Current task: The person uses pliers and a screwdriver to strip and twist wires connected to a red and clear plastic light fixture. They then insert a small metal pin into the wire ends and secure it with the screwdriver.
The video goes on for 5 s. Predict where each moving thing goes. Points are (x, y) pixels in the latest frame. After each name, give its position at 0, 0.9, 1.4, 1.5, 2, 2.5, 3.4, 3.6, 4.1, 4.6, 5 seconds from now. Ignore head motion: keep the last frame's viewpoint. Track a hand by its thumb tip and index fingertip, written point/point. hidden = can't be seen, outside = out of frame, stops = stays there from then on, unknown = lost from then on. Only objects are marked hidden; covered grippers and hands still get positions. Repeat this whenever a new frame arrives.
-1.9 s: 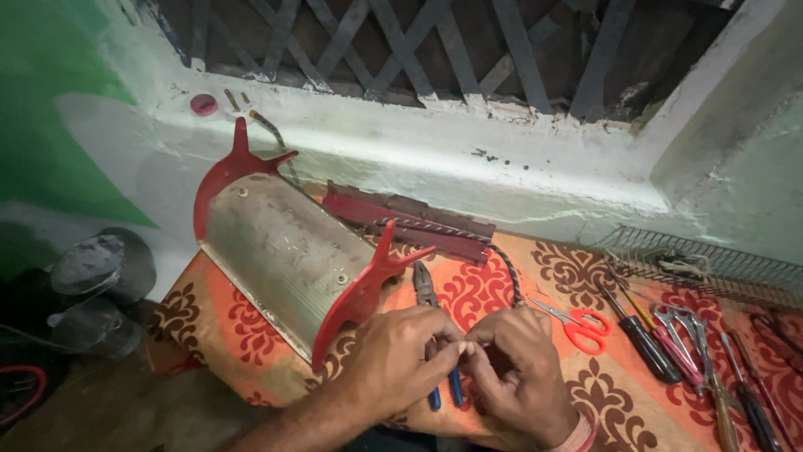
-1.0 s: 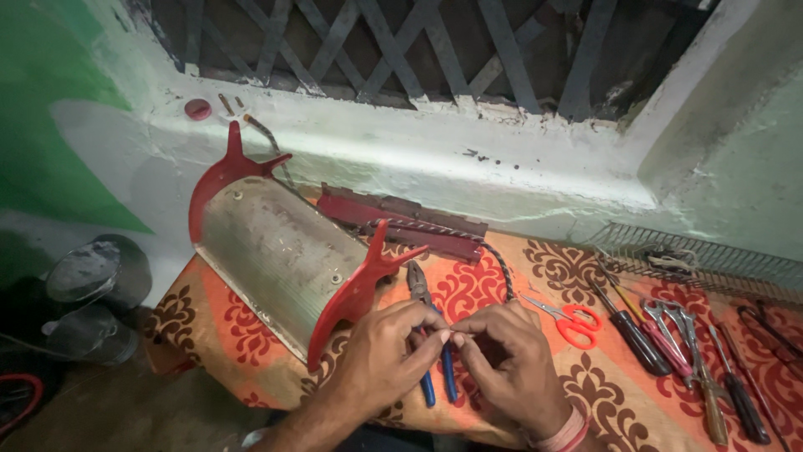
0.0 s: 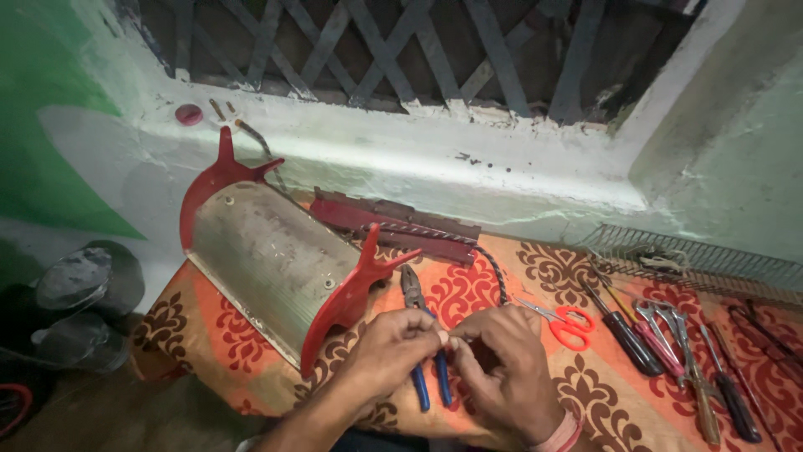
left hand: (443, 335)/(445, 342) (439, 335)/(440, 333) (442, 333)/(441, 330) (442, 333)/(443, 330) (439, 336)/(436, 331) (440, 337)/(435, 333) (448, 339)/(441, 335) (452, 342)/(443, 335) (451, 348)/(442, 348) (441, 351)/(437, 341) (425, 355)/(435, 339)

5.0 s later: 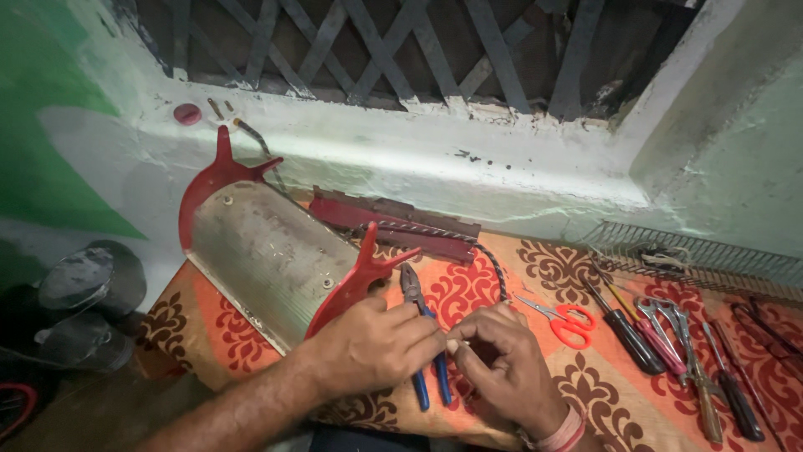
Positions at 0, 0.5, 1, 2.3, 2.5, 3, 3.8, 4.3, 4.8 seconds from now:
left hand: (420, 355)/(430, 338) (422, 354)/(423, 342) (444, 348)/(435, 341) (437, 343)/(433, 334) (438, 340)/(433, 334) (435, 342)/(428, 326) stops
right hand: (455, 346)/(457, 343) (454, 347)/(455, 341) (455, 347)/(457, 339) (460, 346)/(451, 325) (456, 345)/(450, 328) (455, 341)/(455, 322) (448, 347)/(452, 336) stops

